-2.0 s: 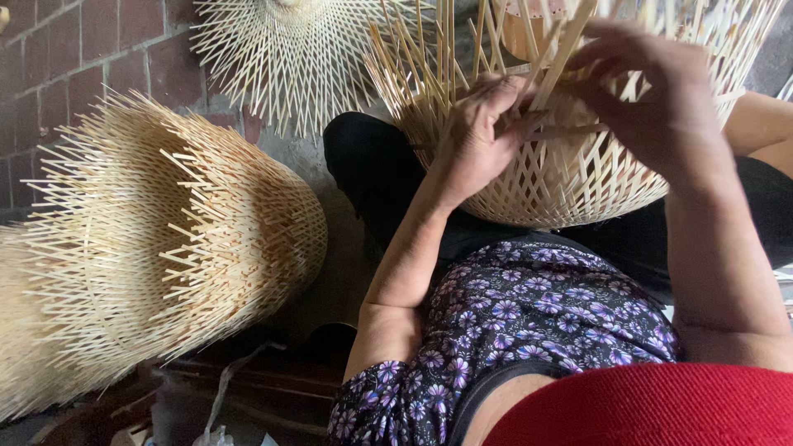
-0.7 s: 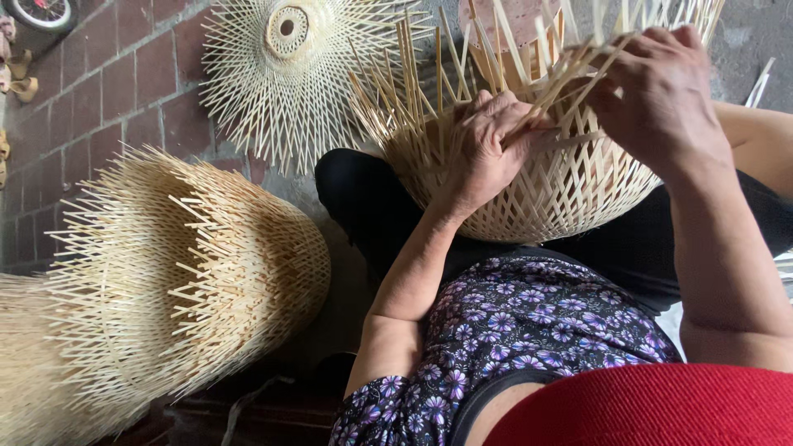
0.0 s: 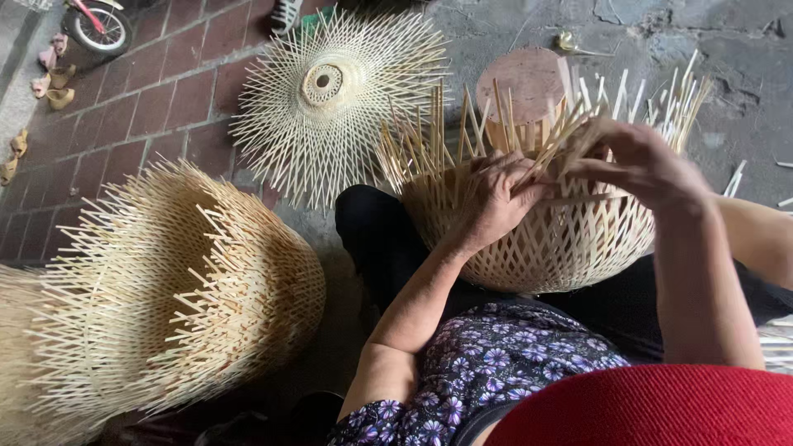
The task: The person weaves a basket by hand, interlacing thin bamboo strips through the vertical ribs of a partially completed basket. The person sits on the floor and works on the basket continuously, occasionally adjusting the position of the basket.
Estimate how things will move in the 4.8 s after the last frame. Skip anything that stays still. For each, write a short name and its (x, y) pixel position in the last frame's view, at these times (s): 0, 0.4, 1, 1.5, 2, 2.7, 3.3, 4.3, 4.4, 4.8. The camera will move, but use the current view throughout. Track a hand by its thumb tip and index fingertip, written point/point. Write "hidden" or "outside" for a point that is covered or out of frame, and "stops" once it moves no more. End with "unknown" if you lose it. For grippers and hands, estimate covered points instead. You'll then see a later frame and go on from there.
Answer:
partially woven bamboo basket with a horizontal band: (535, 198) (535, 191) (527, 207) (520, 212) (521, 217) (525, 209) (541, 201) (531, 193) (528, 198) (528, 207)
left hand: (553, 191)/(547, 183) (550, 188)/(551, 171) (533, 192)/(537, 156) (530, 199)/(535, 172) (530, 196)/(537, 177) (532, 201)/(528, 180) (541, 207)/(539, 187) (537, 179)/(534, 164) (528, 203)/(528, 185) (531, 198)/(536, 173)
right hand: (574, 169)/(574, 161) (592, 130)/(584, 124) (572, 134)/(587, 104) (557, 161)/(543, 148) (553, 176)/(547, 163) (540, 211)/(526, 170) (560, 178)/(558, 152) (568, 124)/(556, 112) (566, 142)/(559, 127) (578, 142)/(570, 138)

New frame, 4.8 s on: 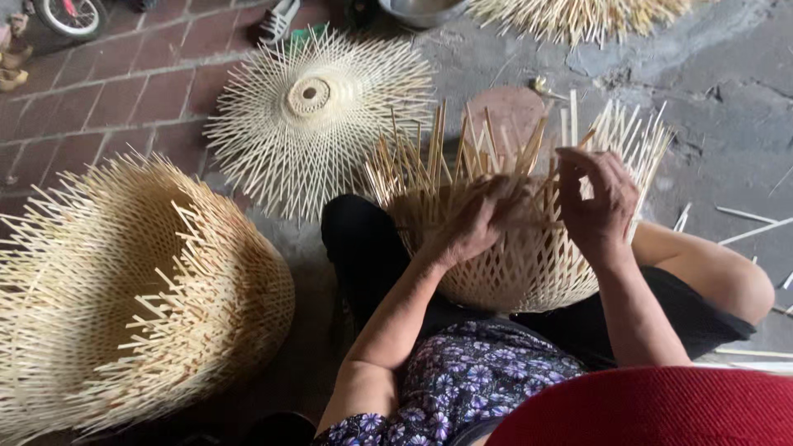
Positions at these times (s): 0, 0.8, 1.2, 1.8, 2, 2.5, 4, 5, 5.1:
partially woven bamboo basket with a horizontal band: (518, 217) (520, 205) (517, 200) (524, 197) (527, 197) (522, 198) (513, 194) stops
left hand: (521, 209)/(529, 185) (519, 205)/(512, 164) (498, 228)/(492, 196) (502, 203)/(490, 167) (510, 201)/(501, 180) (508, 204)/(502, 185) (503, 200)/(498, 190) stops
right hand: (568, 162)/(563, 157) (577, 192)/(585, 189) (525, 247)/(534, 247) (539, 244)/(542, 240) (564, 190)/(562, 184) (543, 167)/(548, 170) (508, 179)/(511, 163) (501, 177)/(512, 160) (508, 177)/(508, 166)

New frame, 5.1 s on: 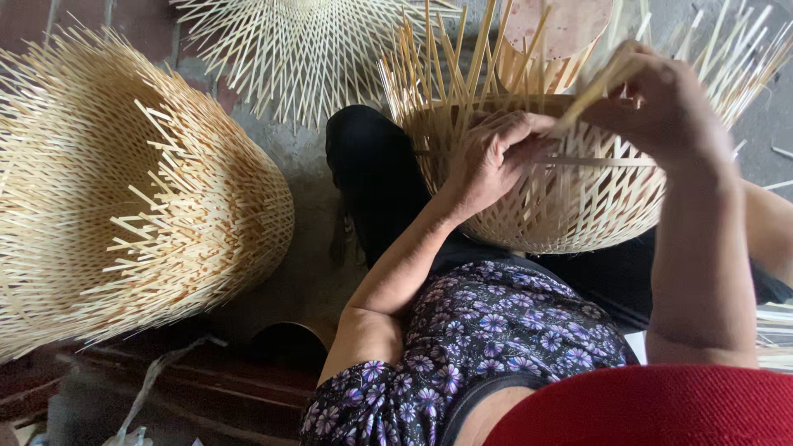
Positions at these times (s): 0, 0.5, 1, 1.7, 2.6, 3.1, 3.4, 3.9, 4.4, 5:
partially woven bamboo basket with a horizontal band: (567, 140) (579, 141) (584, 137) (593, 148) (588, 152) (596, 149) (600, 148) (592, 144) (586, 145) (593, 146)
left hand: (552, 147)/(555, 130) (557, 139)/(548, 123) (565, 133)/(550, 119) (569, 212)/(574, 167) (566, 217)/(573, 170) (600, 129)/(607, 113) (601, 132)/(607, 125) (580, 90)/(593, 45) (585, 86)/(584, 41) (584, 111)/(583, 45)
right hand: (571, 116)/(570, 100) (606, 115)/(613, 90) (653, 61)/(646, 54) (663, 169)/(667, 166) (623, 141)/(630, 137) (638, 127)/(646, 116) (611, 123)/(614, 98) (622, 101)/(645, 79) (612, 100)/(632, 90) (610, 85)/(621, 69)

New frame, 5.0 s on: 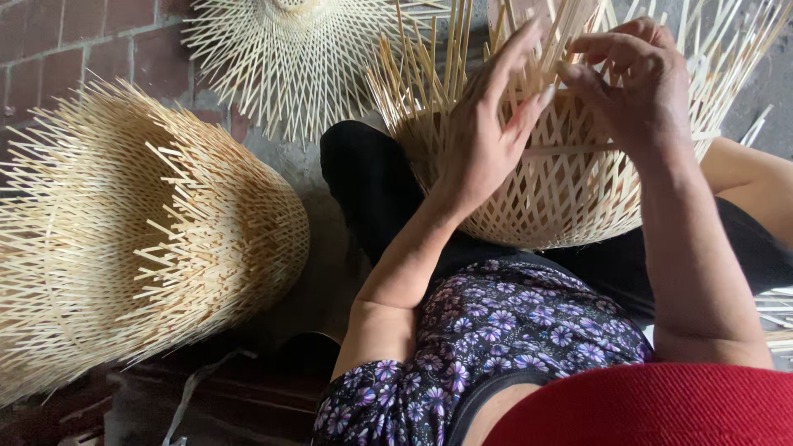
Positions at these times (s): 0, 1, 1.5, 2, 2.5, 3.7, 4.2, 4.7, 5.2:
partially woven bamboo basket with a horizontal band: (558, 134) (547, 138) (550, 141) (547, 140) (542, 146) (566, 132) (556, 125) (554, 126) (550, 130)
left hand: (541, 102)/(522, 40) (548, 203)/(537, 140) (545, 189)/(538, 126) (542, 193)/(522, 126) (491, 155)/(472, 114) (550, 106)/(537, 89) (544, 117)/(534, 92) (541, 124)/(540, 108) (539, 125)/(532, 110)
right hand: (569, 71)/(579, 53) (591, 87)/(595, 82) (602, 83)/(612, 92) (560, 184)/(570, 184) (614, 161)/(629, 153) (731, 116)/(735, 110) (588, 87)/(588, 63) (563, 77)/(571, 55) (524, 108)/(549, 73)

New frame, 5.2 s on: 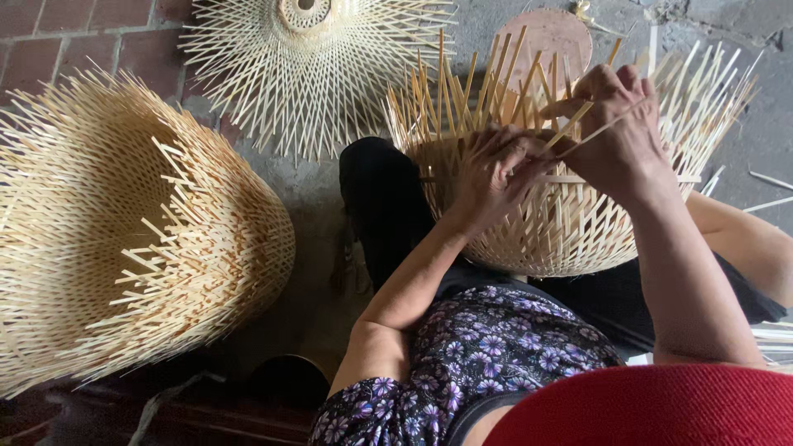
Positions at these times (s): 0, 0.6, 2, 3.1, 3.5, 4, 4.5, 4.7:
left hand: (551, 165)/(546, 151) (557, 170)/(548, 140) (522, 139)/(522, 115) (524, 145)/(515, 109) (531, 152)/(523, 138) (531, 156)/(524, 149) stops
right hand: (535, 150)/(557, 123) (572, 154)/(576, 143) (588, 109)/(587, 97) (548, 131)/(557, 118) (570, 120)/(576, 116) (566, 130)/(567, 119) (551, 120)/(554, 97) (550, 123)/(557, 114)

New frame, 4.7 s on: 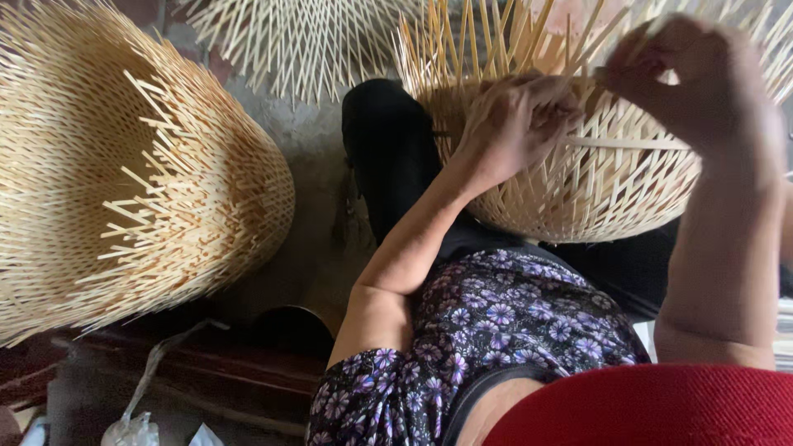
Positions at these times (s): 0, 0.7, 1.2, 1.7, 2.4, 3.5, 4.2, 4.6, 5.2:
partially woven bamboo basket with a horizontal band: (585, 126) (590, 126) (577, 122) (588, 124) (592, 121) (589, 132) (624, 130) (641, 135) (631, 141)
left hand: (568, 116)/(557, 113) (565, 117)/(561, 101) (568, 95)/(560, 82) (560, 102)/(557, 92) (564, 111)/(561, 68) (504, 129)/(463, 66) (568, 117)/(539, 55) (642, 116)/(640, 74) (628, 117)/(624, 99)
right hand: (596, 79)/(605, 68) (602, 102)/(612, 71) (581, 209)/(602, 155) (575, 226)/(601, 161) (568, 227)/(593, 167) (719, 140)/(767, 98) (782, 168)/outside (774, 127)/(784, 123) (689, 103)/(698, 99)

